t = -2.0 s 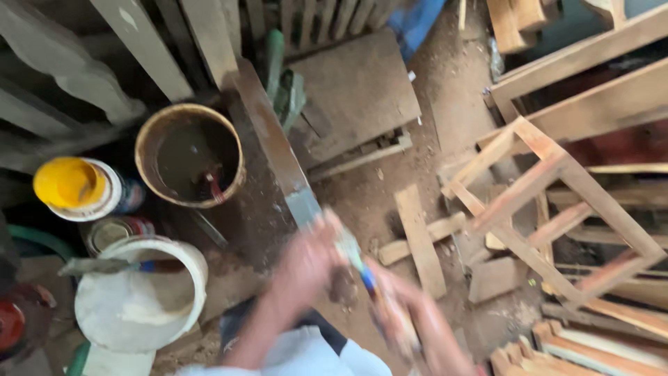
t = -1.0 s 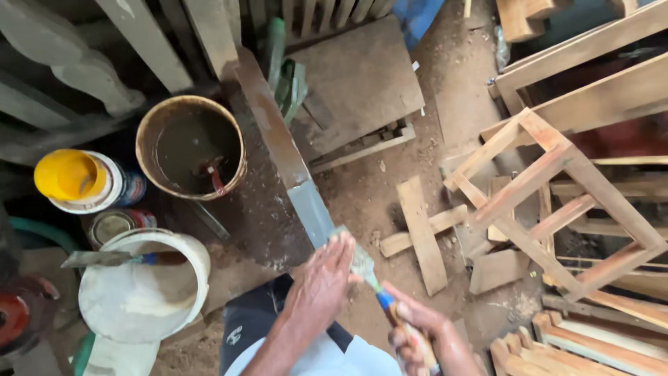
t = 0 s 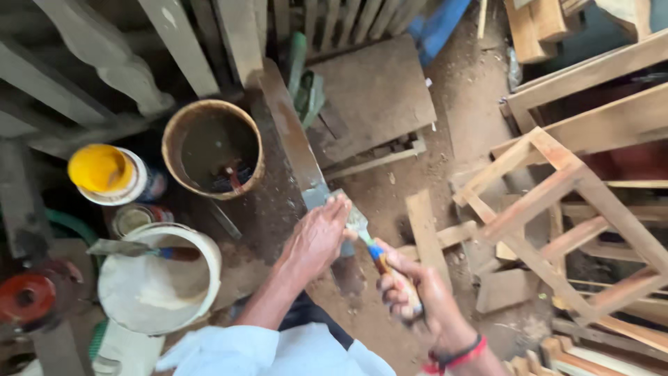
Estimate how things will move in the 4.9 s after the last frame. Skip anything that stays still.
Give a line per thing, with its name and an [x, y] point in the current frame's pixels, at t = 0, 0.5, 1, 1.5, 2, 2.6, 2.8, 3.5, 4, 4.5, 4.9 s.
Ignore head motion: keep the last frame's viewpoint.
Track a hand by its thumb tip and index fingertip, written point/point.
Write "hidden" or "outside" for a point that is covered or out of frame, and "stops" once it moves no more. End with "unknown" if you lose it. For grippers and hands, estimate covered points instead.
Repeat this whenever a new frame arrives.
wide chisel with wooden handle and blue collar: [371, 245] [364, 242] [360, 237] [359, 238] [367, 248] [365, 242] [371, 270] [387, 316] [386, 313] [375, 287] [356, 242]
left hand: [349, 242]/[351, 220] [344, 231]/[341, 203] [339, 229]/[339, 205] [338, 236]/[343, 212] [340, 248]/[347, 226] [342, 241]/[343, 218] [349, 257]/[345, 232] [360, 289]/[359, 259] [353, 288]/[356, 263] [346, 273]/[346, 248] [336, 236]/[333, 206]
right hand: [399, 270]/[381, 255] [388, 257]/[372, 253] [382, 248]/[365, 235] [382, 255]/[365, 242] [391, 259]/[371, 246] [389, 260]/[371, 245] [392, 279]/[373, 261] [396, 292]/[378, 272] [396, 295]/[377, 277] [392, 295]/[372, 278] [378, 259]/[361, 245]

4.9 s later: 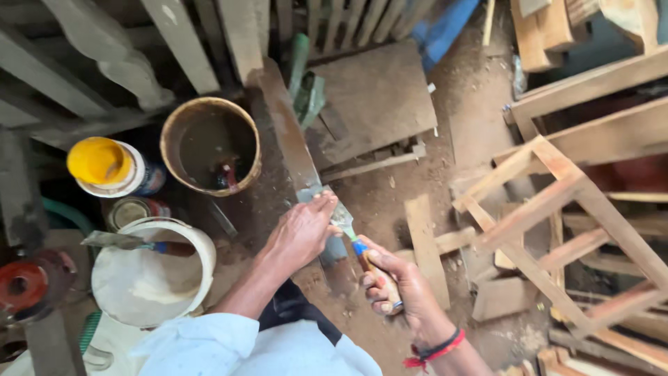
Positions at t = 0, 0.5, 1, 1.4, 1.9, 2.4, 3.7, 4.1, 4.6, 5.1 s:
wide chisel with wooden handle and blue collar: [355, 242] [360, 245] [361, 250] [383, 331] [384, 317] [382, 339] [350, 249] [354, 278] [366, 321] [368, 334]
left hand: [334, 235]/[332, 205] [338, 235]/[337, 205] [333, 241]/[342, 208] [360, 302]/[357, 262] [355, 282]/[354, 253] [350, 286]/[352, 274] [330, 238]/[326, 207] [326, 263]/[324, 229] [332, 290]/[330, 256] [334, 302]/[331, 268]
right hand: [376, 260]/[360, 245] [380, 260]/[364, 243] [384, 268]/[366, 249] [404, 334]/[392, 311] [396, 310]/[377, 286] [394, 305]/[369, 283] [370, 266]/[353, 249] [365, 285]/[345, 264] [368, 301]/[350, 278] [370, 306]/[354, 284]

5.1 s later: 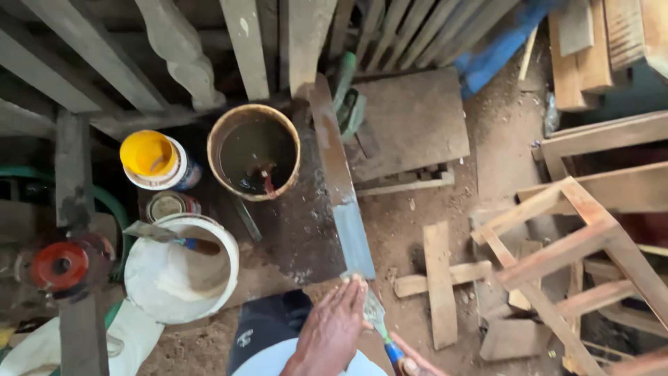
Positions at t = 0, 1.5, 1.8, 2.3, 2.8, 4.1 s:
wide chisel with wooden handle and blue collar: [387, 342] [368, 288] [367, 265] [376, 284] [392, 310] [481, 344]
left hand: [356, 308]/[356, 274] [338, 275]/[337, 251] [346, 256]/[343, 228] [345, 265]/[347, 241] [361, 273]/[361, 244] [405, 209]/[421, 199]
right hand: [393, 314]/[377, 292] [384, 291]/[367, 273] [389, 283]/[371, 267] [396, 290]/[377, 275] [404, 294]/[384, 281] outside/[461, 310]

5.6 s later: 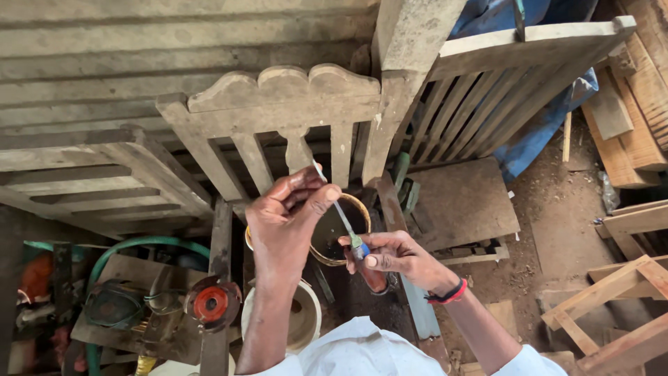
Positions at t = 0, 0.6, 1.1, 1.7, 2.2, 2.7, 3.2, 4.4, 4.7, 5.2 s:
wide chisel with wooden handle and blue collar: [352, 236] [369, 237] [399, 234] [384, 234] [473, 298] [532, 354] [542, 375] outside outside outside
left hand: [333, 192]/[320, 172] [320, 190]/[323, 187] [342, 222]/[342, 226] [356, 232]/[361, 210] [361, 216]/[363, 226] [463, 301]/[465, 310] [446, 311]/[478, 303] [513, 326]/[510, 312] [554, 334]/[557, 324] [558, 314]/[563, 322]
right hand: [367, 260]/[343, 242] [381, 261]/[369, 243] [411, 245]/[410, 233] [395, 246]/[394, 237] [481, 317]/[481, 306] outside/[540, 369] outside outside outside outside

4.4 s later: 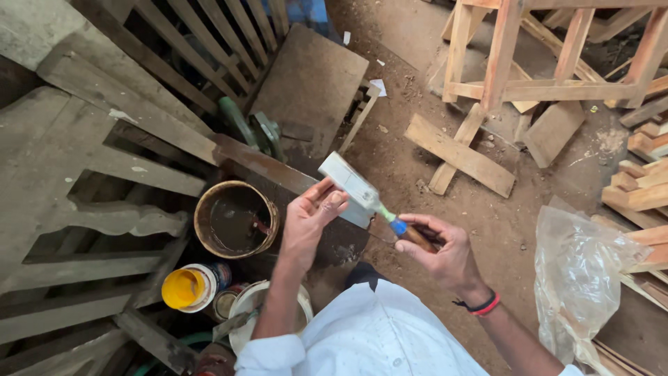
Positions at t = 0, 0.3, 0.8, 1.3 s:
left hand: [338, 196]/[338, 181] [341, 185]/[345, 167] [321, 171]/[341, 166] [344, 178]/[340, 156]

